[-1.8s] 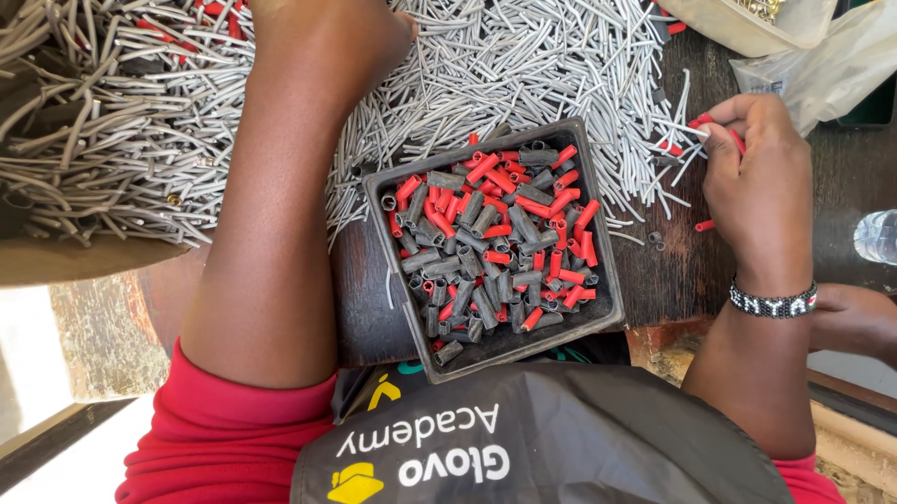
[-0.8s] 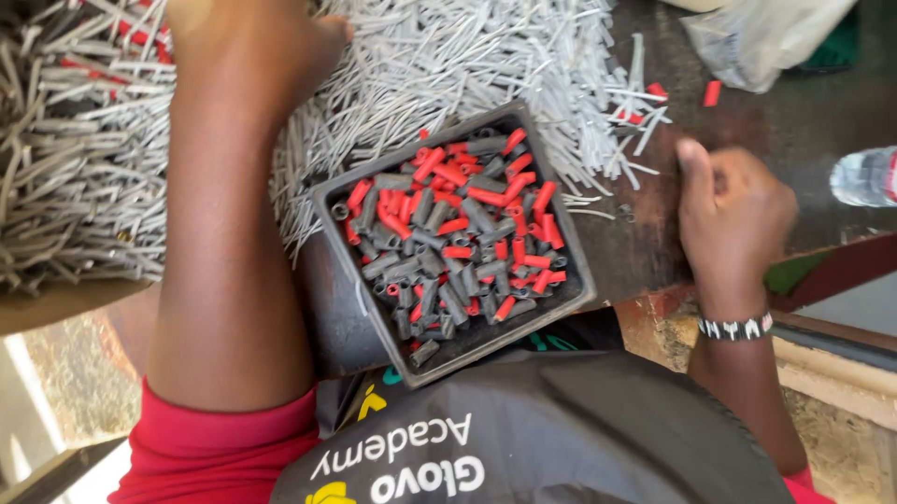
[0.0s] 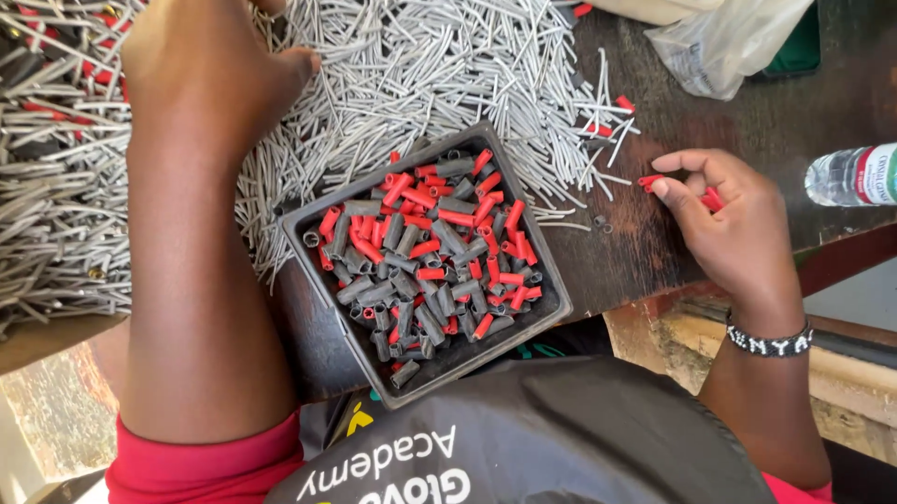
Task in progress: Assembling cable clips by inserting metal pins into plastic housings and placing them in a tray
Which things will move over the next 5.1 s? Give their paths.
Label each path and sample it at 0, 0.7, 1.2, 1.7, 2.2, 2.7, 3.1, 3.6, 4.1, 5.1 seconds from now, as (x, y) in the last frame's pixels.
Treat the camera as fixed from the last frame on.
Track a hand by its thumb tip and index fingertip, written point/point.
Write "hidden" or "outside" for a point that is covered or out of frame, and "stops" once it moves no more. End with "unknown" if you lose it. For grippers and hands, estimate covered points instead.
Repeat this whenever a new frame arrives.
small bunch of red plastic sleeves: (711, 200) (593, 285) (469, 322) (469, 322) (469, 322) (469, 322) (469, 322) (469, 322) hidden hidden
red plastic sleeve: (650, 182) (471, 319) hidden hidden hidden hidden hidden hidden hidden hidden
red plastic sleeve: (598, 129) (598, 129) (598, 129) (602, 129) (605, 129) (627, 119) (666, 153) (663, 131) hidden hidden
left hand: (313, 53)/(259, 39) (295, 98)/(245, 100) (294, 72)/(247, 74) (303, 49)/(253, 17) (302, 53)/(258, 8) (300, 52)/(257, 10) (300, 52)/(254, 9) (311, 16)/outside (430, 62)/(425, 46) outside/(329, 3)
right hand: (668, 178)/(662, 169) (539, 284)/(540, 273) (507, 313)/(474, 305) (599, 138)/(596, 129) (613, 136)/(607, 129) (641, 112)/(630, 110) (617, 157)/(621, 151) (616, 134)/(623, 130) (475, 88)/(482, 82) (675, 60)/(664, 48)

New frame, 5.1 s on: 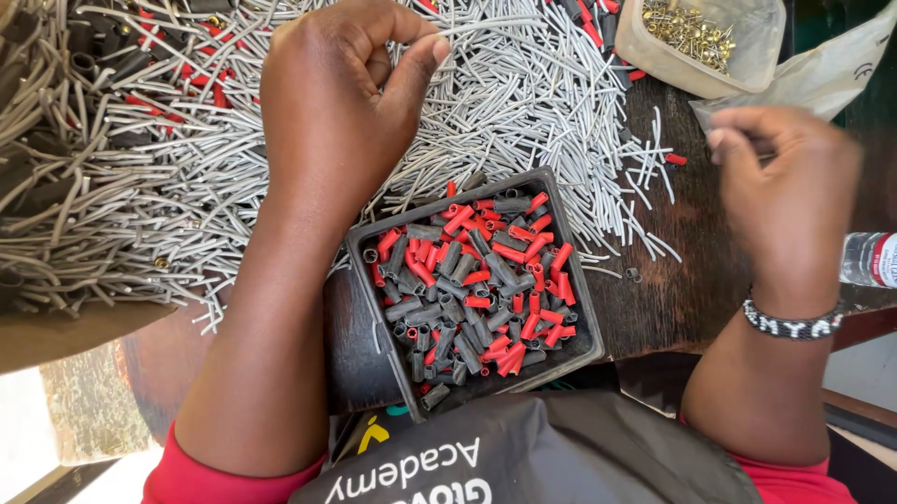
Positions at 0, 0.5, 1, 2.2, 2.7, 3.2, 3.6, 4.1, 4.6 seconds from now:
red plastic sleeve: hidden hidden hidden (629, 79) (629, 79) (628, 82) (628, 84) (592, 112) (504, 195)
short grey wire piece: (469, 28) (467, 28) (441, 29) (454, 43) (452, 45) (452, 46) (451, 46) (444, 47) (448, 53)
left hand: (441, 38)/(435, 55) (441, 41)/(431, 62) (426, 42)/(419, 51) (427, 47)/(430, 44) (429, 59)/(428, 53) stops
right hand: (718, 134)/(709, 122) (688, 122)/(683, 109) (653, 93)/(640, 84) (627, 93)/(636, 76) (620, 102)/(630, 91) (640, 106)/(652, 132) (639, 103)/(635, 96) (601, 140)/(598, 125) (571, 149)/(549, 125)

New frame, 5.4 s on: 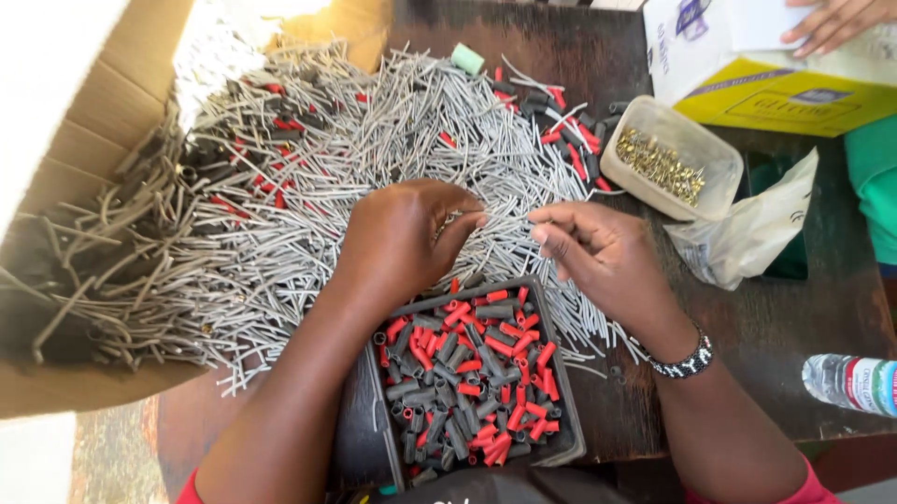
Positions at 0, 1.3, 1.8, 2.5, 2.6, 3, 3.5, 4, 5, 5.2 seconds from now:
clear plastic tub of brass pins: (671, 160) (671, 160) (671, 160) (671, 160) (671, 160) (671, 160) (671, 160) (671, 160) (656, 160) (651, 174)
yellow and white cardboard box of wires: (764, 67) (875, 6) (856, 21) (852, 15) (849, 16) (839, 27) (841, 19) (826, 26) (791, 46) (791, 46)
left hand: (477, 222)/(479, 215) (441, 207)/(429, 189) (441, 210)/(428, 189) (438, 209)/(429, 189) stops
right hand: (541, 232)/(531, 216) outside (840, 61)/(824, 63) (721, 46)/(726, 42) (707, 58)/(722, 50) (699, 68)/(723, 49) (771, 108)/(760, 62) (744, 100)/(748, 63) (666, 126)/(664, 115) (658, 128)/(652, 124)

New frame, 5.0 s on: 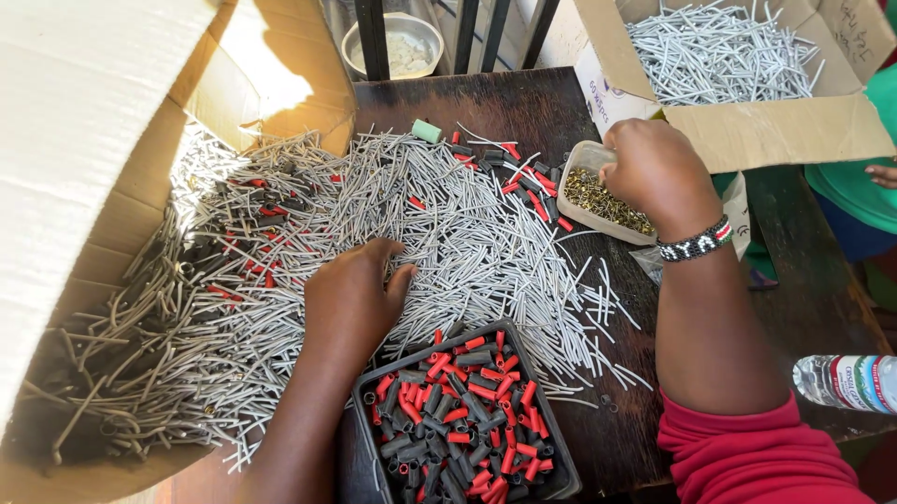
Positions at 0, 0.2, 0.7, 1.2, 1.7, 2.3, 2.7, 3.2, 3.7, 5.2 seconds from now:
clear plastic tub of brass pins: (608, 196) (606, 209) (595, 232) (612, 225) stops
bunch of grey wire pieces: hidden hidden hidden hidden (460, 240) (461, 240) (452, 253) (449, 256) (453, 241) (723, 22)
left hand: (407, 269)/(399, 251) (406, 268)/(399, 250) (402, 268)/(393, 251) (399, 269)/(399, 264) (400, 273)/(400, 269) (387, 266)/(387, 261) (397, 267)/(388, 249) (397, 270)/(398, 262) (393, 268)/(392, 271) (424, 269)/(400, 245)
right hand: (610, 166)/(608, 156) (603, 168)/(598, 165) (561, 176)/(555, 178) (474, 228)/(455, 203) (462, 252)/(449, 244) (447, 251)/(446, 224) (446, 268)/(440, 252) (442, 275)/(433, 247) (452, 248)/(440, 242) (721, 35)/(728, 15)

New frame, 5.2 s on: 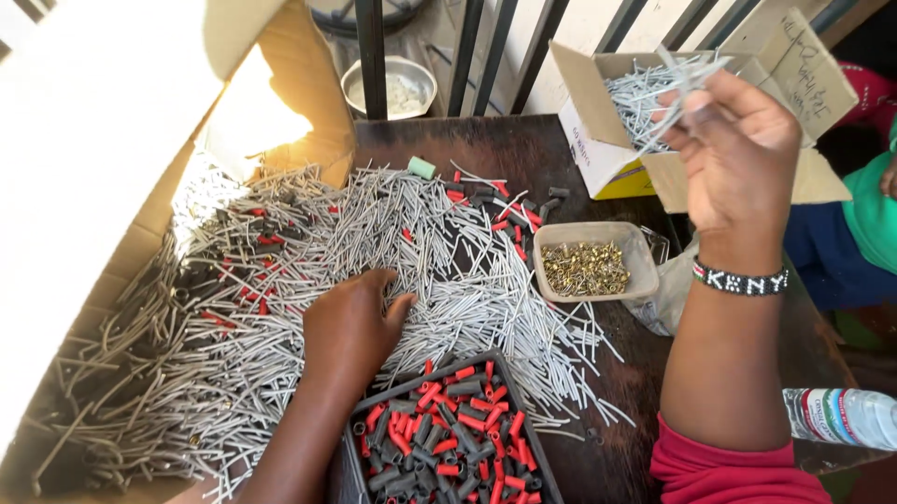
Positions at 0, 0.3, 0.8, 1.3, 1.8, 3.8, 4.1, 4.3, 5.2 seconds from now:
bunch of grey wire pieces: (683, 87) (713, 112) (682, 109) hidden hidden hidden hidden hidden hidden
left hand: (415, 298)/(392, 275) (414, 299)/(393, 278) (397, 301)/(394, 297) (394, 296)/(394, 298) (382, 274)/(384, 272) (370, 269)/(372, 266) (364, 266)/(365, 268) (353, 259)/(356, 264) (362, 260)/(363, 262)
right hand: (681, 98)/(687, 81) (723, 114)/(726, 92) (747, 146)/(714, 137) (704, 110)/(699, 110) (450, 296)/(447, 280) unknown

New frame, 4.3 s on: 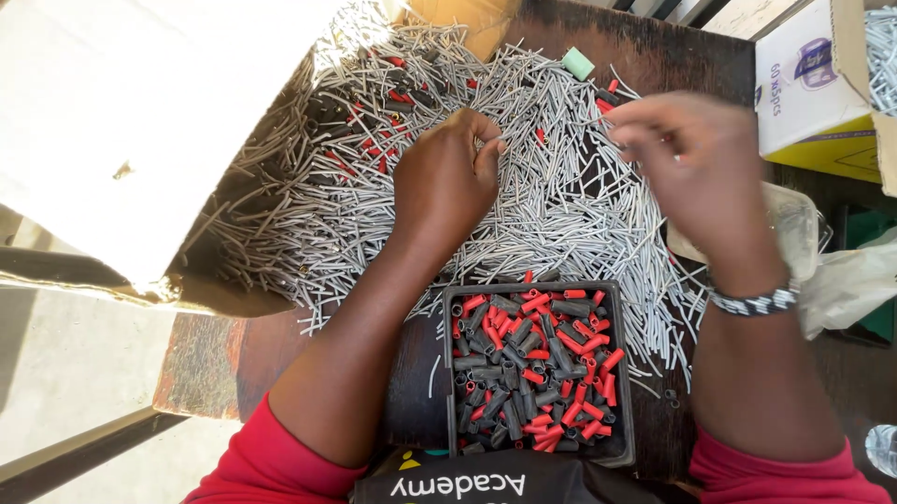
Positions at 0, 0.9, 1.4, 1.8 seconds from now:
left hand: (490, 145)/(491, 151) (501, 147)/(499, 151) (488, 164)/(488, 175) (477, 161)/(475, 138)
right hand: (623, 126)/(615, 115) (556, 185)/(545, 184) (565, 197)/(558, 199) (577, 170)/(550, 131)

